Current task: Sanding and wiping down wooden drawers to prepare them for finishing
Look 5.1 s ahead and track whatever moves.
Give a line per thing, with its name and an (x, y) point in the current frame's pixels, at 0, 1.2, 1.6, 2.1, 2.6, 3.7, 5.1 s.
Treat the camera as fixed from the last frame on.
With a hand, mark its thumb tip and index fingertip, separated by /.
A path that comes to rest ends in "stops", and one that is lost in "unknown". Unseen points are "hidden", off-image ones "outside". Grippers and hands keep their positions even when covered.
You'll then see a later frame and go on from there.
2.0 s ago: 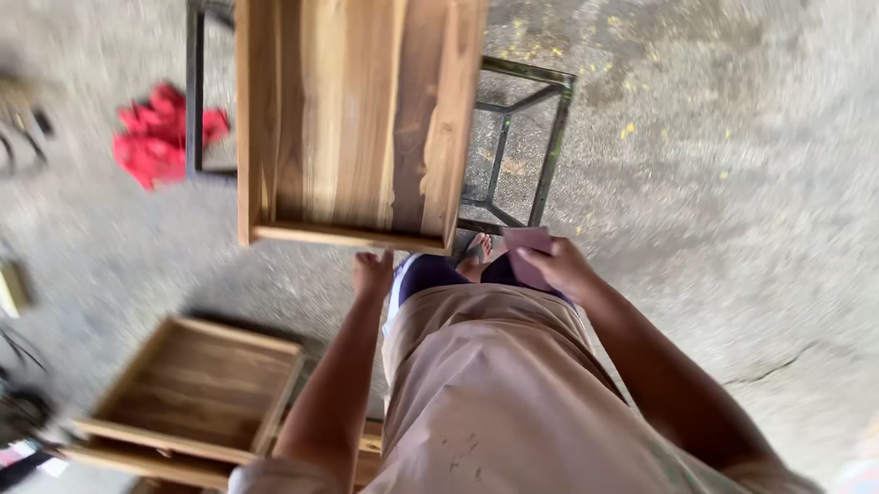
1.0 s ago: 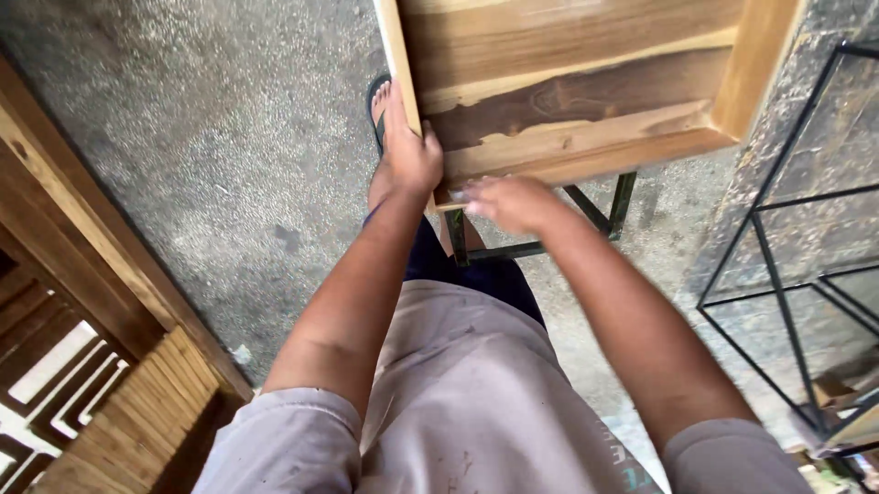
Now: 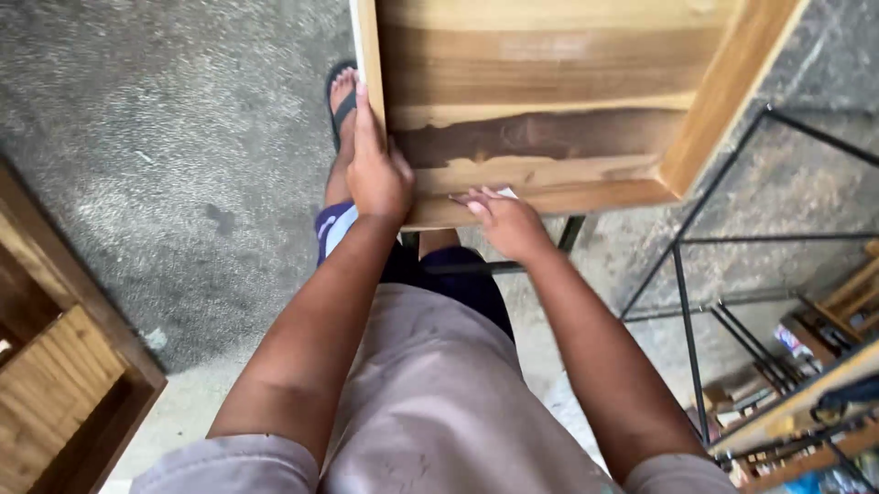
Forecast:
wooden drawer with dark grain stripe: (549, 85) (549, 88) (543, 82) (545, 86) (548, 85) (556, 82) (541, 123)
piece of sandpaper: (489, 196) (551, 205) (626, 168) (641, 157) (639, 175) (604, 188) (447, 195)
left hand: (390, 151)/(361, 91) (392, 154)/(363, 101) (391, 151)/(361, 101) (392, 154)/(361, 101) (393, 155)/(365, 100) (395, 155)/(372, 93) (382, 127)/(371, 90)
right hand: (481, 203)/(477, 196) (553, 207)/(543, 199) (620, 180)/(626, 187) (650, 162)/(652, 174) (643, 180)/(647, 180) (589, 191)/(589, 199) (424, 211)/(432, 220)

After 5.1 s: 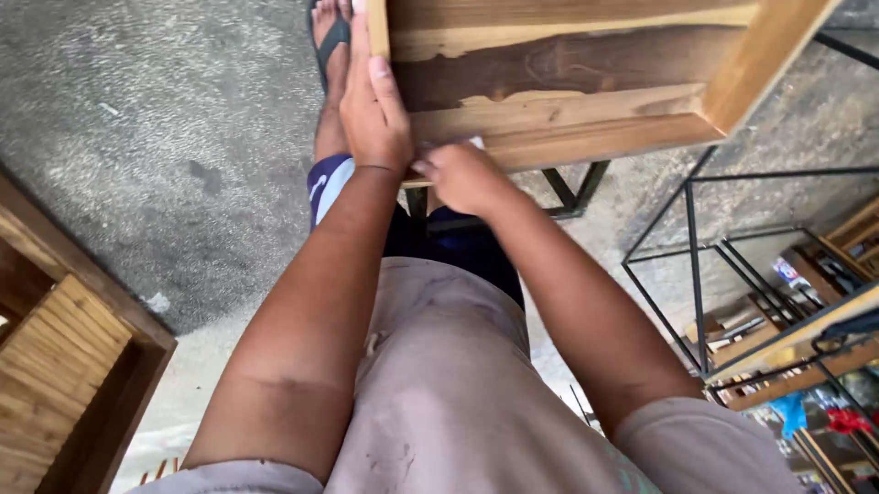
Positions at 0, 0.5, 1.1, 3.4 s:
wooden drawer with dark grain stripe: (570, 55) (547, 76) (569, 61) (477, 76)
piece of sandpaper: (453, 147) (423, 152) (453, 154) (668, 180)
left hand: (377, 64)/(360, 14) (369, 64)/(349, 18) (375, 60)/(355, 11) (373, 60)/(334, 20)
right hand: (427, 166)/(437, 176) (420, 162)/(431, 170) (414, 179)/(411, 180) (645, 163)/(654, 143)

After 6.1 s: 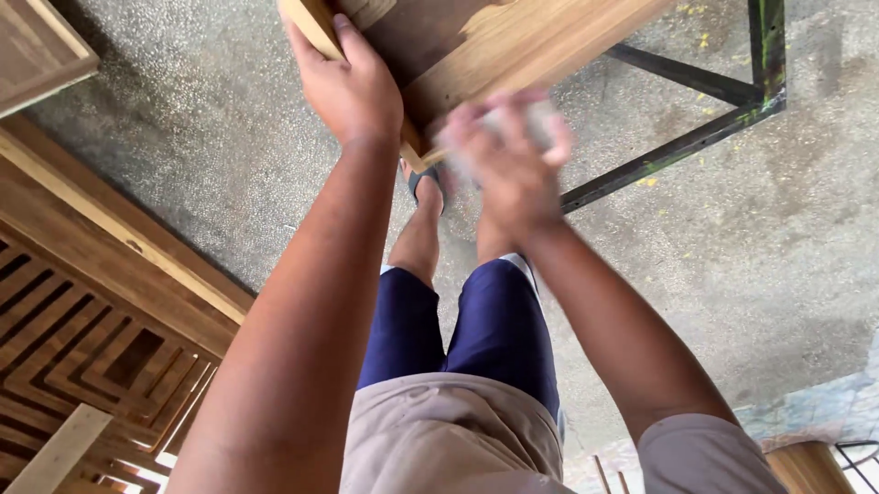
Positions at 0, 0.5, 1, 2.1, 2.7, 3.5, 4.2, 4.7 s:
wooden drawer with dark grain stripe: (460, 41) (459, 50) outside outside outside outside outside outside
piece of sandpaper: (508, 130) (477, 153) (848, 70) outside outside outside outside outside
left hand: (335, 19)/outside (342, 19)/(312, 2) (347, 14)/outside outside outside outside outside outside
right hand: (483, 145)/(463, 118) (451, 174)/(458, 131) (835, 48)/(788, 63) outside outside outside outside outside

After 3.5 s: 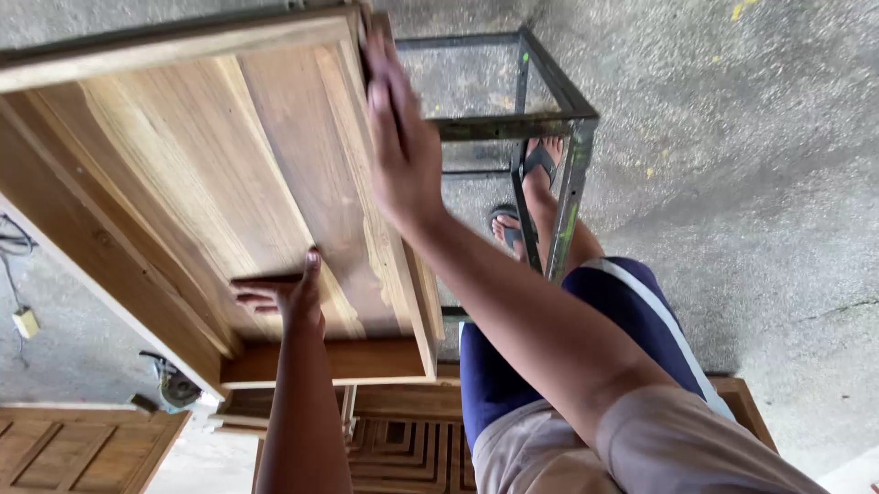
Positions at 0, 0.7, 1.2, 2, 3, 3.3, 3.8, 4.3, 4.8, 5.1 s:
wooden drawer with dark grain stripe: (236, 189) (234, 191) (234, 189) (250, 205) (268, 201) (255, 210) (267, 211) (265, 217) (275, 231) (275, 228)
piece of sandpaper: (379, 48) (374, 101) (395, 155) (409, 208) (418, 239) (399, 202) (415, 227) (440, 335) (413, 274) (432, 321)
left hand: (310, 246)/(234, 288) (312, 247)/(235, 286) (318, 258)/(232, 292) (313, 247)/(242, 287) (324, 253)/(249, 296) (316, 250)/(243, 293) (311, 251)/(240, 291) (321, 247)/(242, 286) (339, 250)/(239, 281) (341, 253)/(239, 282)
right hand: (381, 95)/(370, 47) (376, 151)/(371, 102) (391, 166)/(387, 133) (416, 237)/(413, 216) (412, 270)/(407, 240) (391, 237)/(392, 201) (409, 257)/(406, 228) (437, 334)/(428, 315) (415, 305)/(417, 277) (424, 330)/(424, 301)

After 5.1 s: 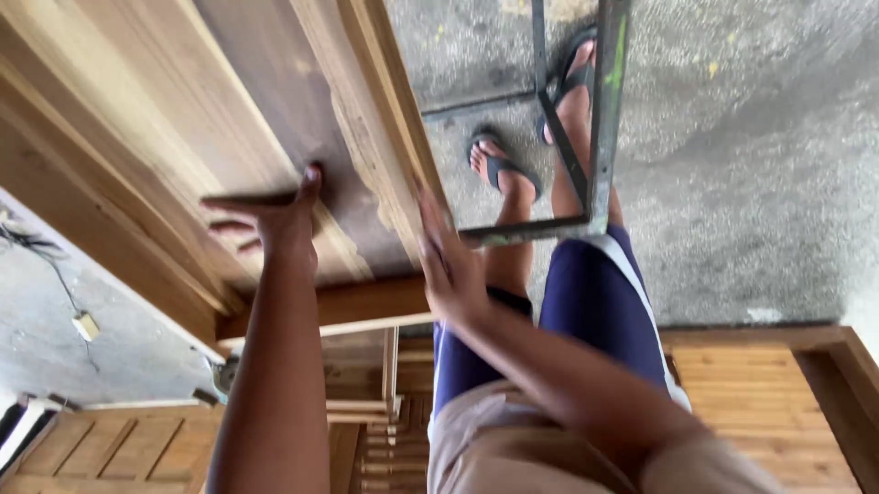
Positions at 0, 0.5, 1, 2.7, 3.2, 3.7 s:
wooden drawer with dark grain stripe: (227, 137) (243, 153) (251, 171) (197, 122) (232, 130) (211, 152)
piece of sandpaper: (433, 220) (434, 194) (466, 282) hidden (507, 298) hidden
right hand: (424, 234)/(418, 192) (436, 245)/(430, 206) (463, 290)/(454, 258) outside/(350, 11) (516, 290)/(537, 317) unknown

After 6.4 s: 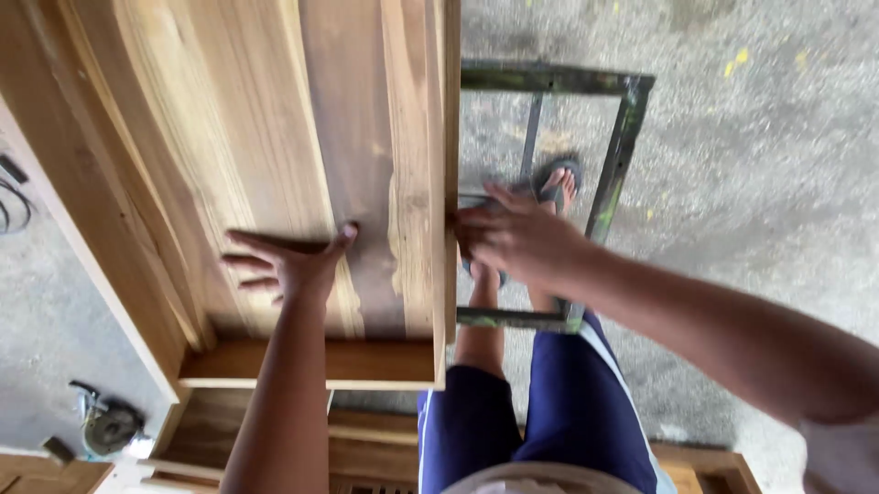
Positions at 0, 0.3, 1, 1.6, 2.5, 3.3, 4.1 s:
wooden drawer with dark grain stripe: (261, 165) (270, 177) (297, 213) (303, 236) (295, 240) (267, 173) (259, 179)
piece of sandpaper: (461, 231) (462, 233) (463, 238) (462, 341) hidden hidden (483, 50)
right hand: (507, 257)/(487, 259) (502, 51)/(520, 56) (486, 246)/(451, 229) (474, 354)/(451, 344) unknown

